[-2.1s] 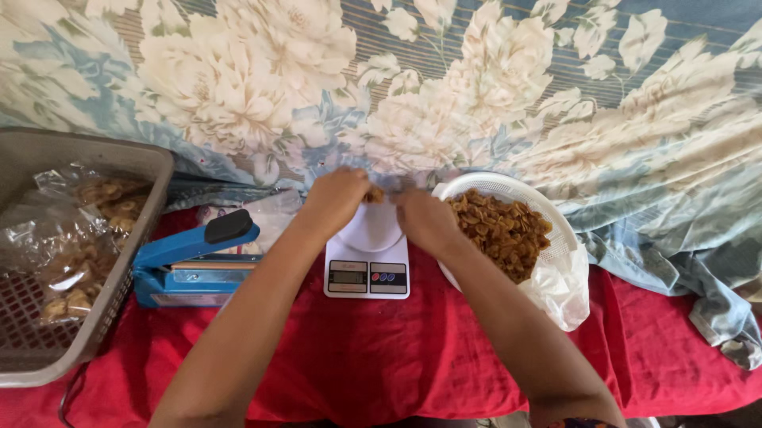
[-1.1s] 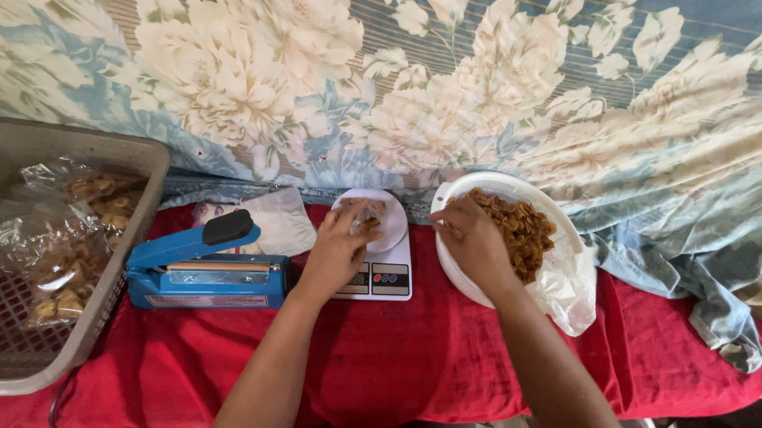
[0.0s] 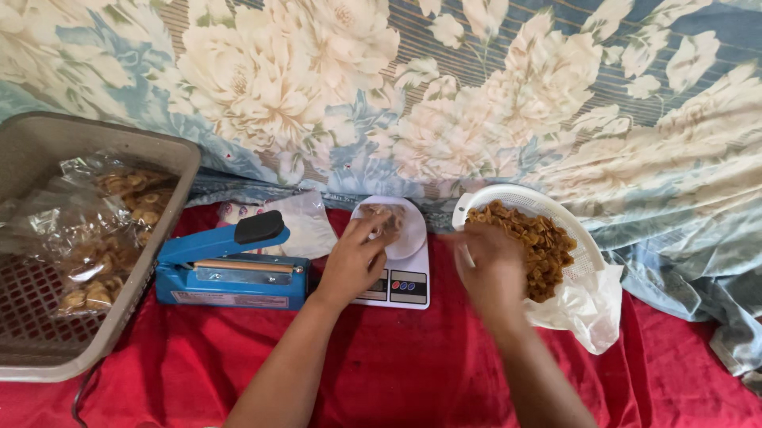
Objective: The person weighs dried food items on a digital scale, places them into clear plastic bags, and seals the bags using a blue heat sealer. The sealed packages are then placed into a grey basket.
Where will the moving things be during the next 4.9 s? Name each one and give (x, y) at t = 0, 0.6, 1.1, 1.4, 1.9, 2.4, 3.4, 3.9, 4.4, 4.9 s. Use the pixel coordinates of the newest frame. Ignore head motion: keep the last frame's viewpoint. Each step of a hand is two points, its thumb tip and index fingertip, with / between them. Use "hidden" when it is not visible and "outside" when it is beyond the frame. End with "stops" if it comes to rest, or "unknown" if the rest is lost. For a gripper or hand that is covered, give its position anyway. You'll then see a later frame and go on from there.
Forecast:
small clear bag of dried chips: (383, 221) (386, 219) (383, 221) (382, 221) (382, 220) (387, 221) (402, 258) (380, 234) (368, 216) (355, 217)
left hand: (382, 253)/(396, 236) (368, 240)/(377, 225) (365, 241)/(374, 225) (363, 240)/(372, 225) (379, 263)/(388, 258) (358, 239)/(366, 220) (374, 249)/(377, 236) (362, 222)/(347, 188) (345, 209)/(343, 195) (327, 201)/(333, 204)
right hand: (455, 243)/(449, 236) (394, 245)/(393, 237) (394, 238)/(397, 235) (482, 238)/(477, 238) (434, 263)/(427, 239) (412, 240)/(414, 234) (422, 246)/(433, 244) (409, 225)/(423, 182) (390, 199)/(382, 196) (384, 215)/(378, 214)

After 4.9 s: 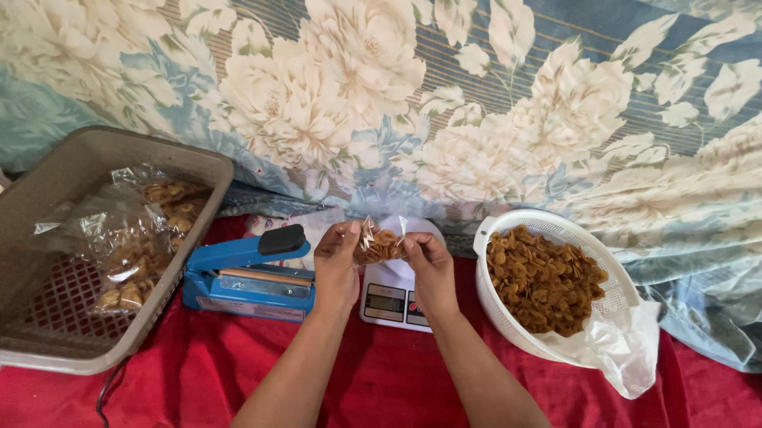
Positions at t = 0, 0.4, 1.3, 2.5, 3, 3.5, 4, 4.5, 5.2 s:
small clear bag of dried chips: (381, 243) (387, 251) (389, 256) (245, 289) (246, 302) (242, 298) (249, 295) stops
blue heat sealer with black-tipped lever: (250, 276) (250, 276) (250, 276) (250, 276) (250, 276) (250, 276) (250, 276) (253, 295) (252, 298)
left hand: (354, 227)/(360, 229) (370, 233)/(376, 232) (369, 234)/(375, 233) (236, 324)/(231, 304) (240, 318)/(227, 305) (246, 317)/(226, 304) (257, 315)/(227, 301) (260, 314)/(227, 302) (265, 316)/(226, 303)
right hand: (410, 242)/(404, 240) (411, 238)/(404, 233) (414, 240)/(403, 234) (270, 302)/(247, 290) (273, 332)/(243, 303) (287, 334)/(259, 304) (281, 265)/(264, 237) (280, 291)/(267, 271) (281, 298)/(268, 278)

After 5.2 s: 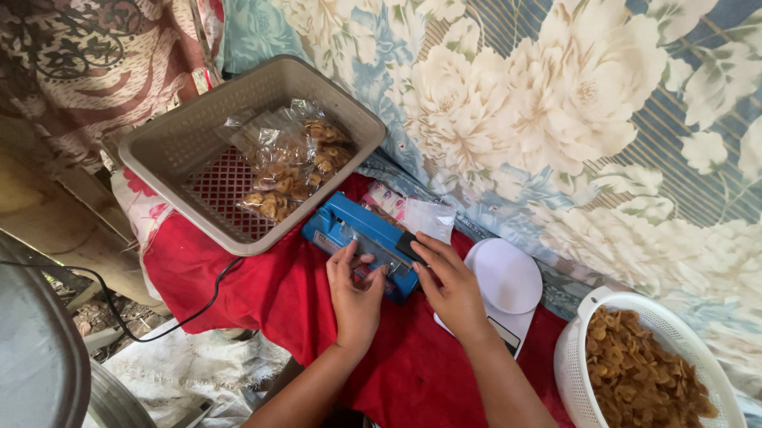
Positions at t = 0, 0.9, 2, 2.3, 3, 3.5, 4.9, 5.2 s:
left hand: (383, 269)/(357, 240) (384, 271)/(358, 242) (375, 259)/(360, 236) (377, 258)/(360, 237) (378, 259)/(361, 237) (381, 259)/(362, 236) (370, 259)/(337, 237) (366, 253)/(369, 260)
right hand: (414, 266)/(412, 242) (416, 258)/(413, 234) (416, 263)/(416, 242) (416, 262)/(415, 243) (417, 260)/(416, 241) (406, 234)/(404, 213) (404, 260)/(405, 238) (404, 261)/(407, 241)

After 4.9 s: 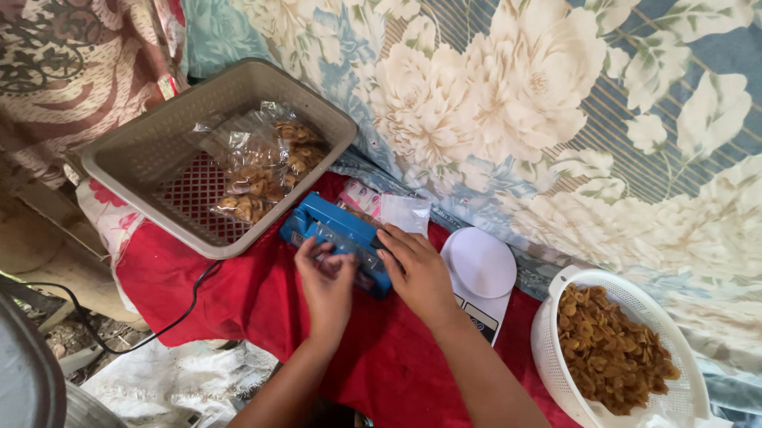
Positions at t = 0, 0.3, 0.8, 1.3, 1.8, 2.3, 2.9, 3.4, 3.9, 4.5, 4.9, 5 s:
small clear bag of dried chips: (354, 240) (359, 237) (361, 238) (360, 236) (362, 251) (484, 282) (499, 287) (497, 287) (497, 281) (496, 279) (497, 281) (489, 279)
left hand: (349, 257)/(315, 237) (345, 251)/(348, 258) (356, 250)/(359, 262) (359, 252)/(362, 262) (359, 252)/(365, 256) (490, 259)/(485, 272) (489, 280)/(496, 272) (486, 279)/(492, 268) (483, 270)/(488, 270) (485, 271)/(490, 271) (488, 280)/(493, 267) (489, 280)/(494, 273)
right hand: (380, 254)/(380, 233) (381, 255)/(382, 235) (381, 255)/(381, 235) (382, 257)/(383, 238) (383, 251)/(382, 231) (466, 290)/(467, 258) (500, 285)/(490, 269) (505, 283)/(493, 272) (500, 283)/(493, 275) (503, 284)/(497, 276) (521, 282)/(511, 274) (513, 284)/(506, 274)

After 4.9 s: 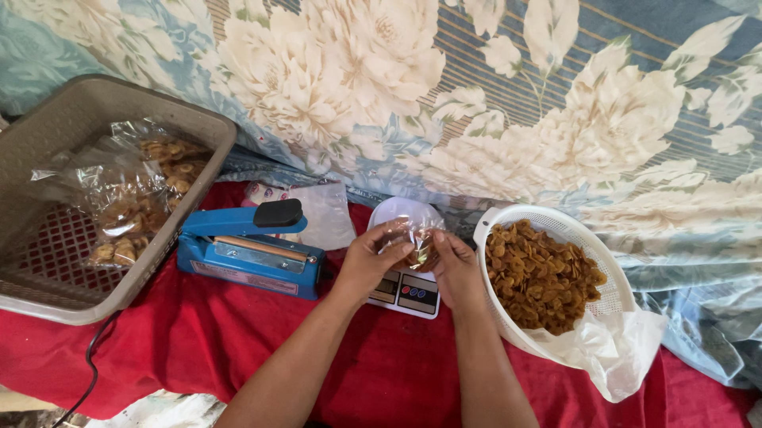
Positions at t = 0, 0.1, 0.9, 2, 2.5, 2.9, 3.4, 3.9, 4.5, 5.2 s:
small clear bag of dried chips: (416, 244) (408, 244) (413, 253) (261, 263) (259, 260) (262, 260) (257, 263) (259, 263) (257, 260) (254, 257)
blue heat sealer with black-tipped lever: (250, 246) (250, 246) (250, 246) (250, 246) (250, 246) (245, 259) stops
left hand: (405, 245)/(406, 231) (406, 245)/(409, 237) (408, 248)/(412, 242) (259, 284)/(254, 270) (263, 284)/(234, 267) (265, 281)/(238, 266) (263, 279)/(236, 264) (264, 280)/(237, 264) (263, 281)/(234, 267) (263, 281)/(228, 268)
right hand: (438, 237)/(428, 232) (432, 241)/(423, 234) (434, 238)/(427, 234) (291, 295)/(267, 280) (304, 254)/(291, 240) (265, 247)/(256, 221) (286, 265)/(273, 242) (289, 265)/(274, 243) (277, 260)/(264, 240) (285, 266)/(273, 246)

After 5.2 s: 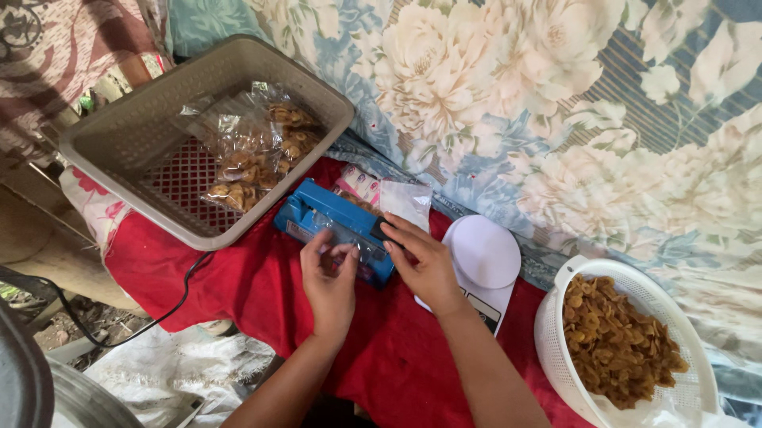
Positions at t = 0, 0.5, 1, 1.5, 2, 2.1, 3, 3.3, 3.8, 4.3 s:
small clear bag of dried chips: (354, 228) (350, 228) (355, 228) (360, 234) (406, 250) (439, 269) (502, 285) (498, 284) (499, 276) (514, 278)
left hand: (355, 252)/(329, 231) (339, 246)/(330, 235) (349, 244)/(342, 235) (348, 241)/(342, 236) (391, 243)/(386, 237) (440, 252)/(437, 245) (498, 255)/(499, 268) (496, 253)/(498, 256) (493, 261)/(496, 249) (496, 276)/(502, 269)
right hand: (386, 245)/(383, 224) (386, 246)/(383, 227) (388, 246)/(386, 227) (391, 246)/(389, 229) (437, 257)/(441, 212) (441, 290)/(454, 239) (496, 300)/(490, 274) (503, 290)/(494, 276) (498, 287)/(494, 271) (507, 287)/(501, 272)

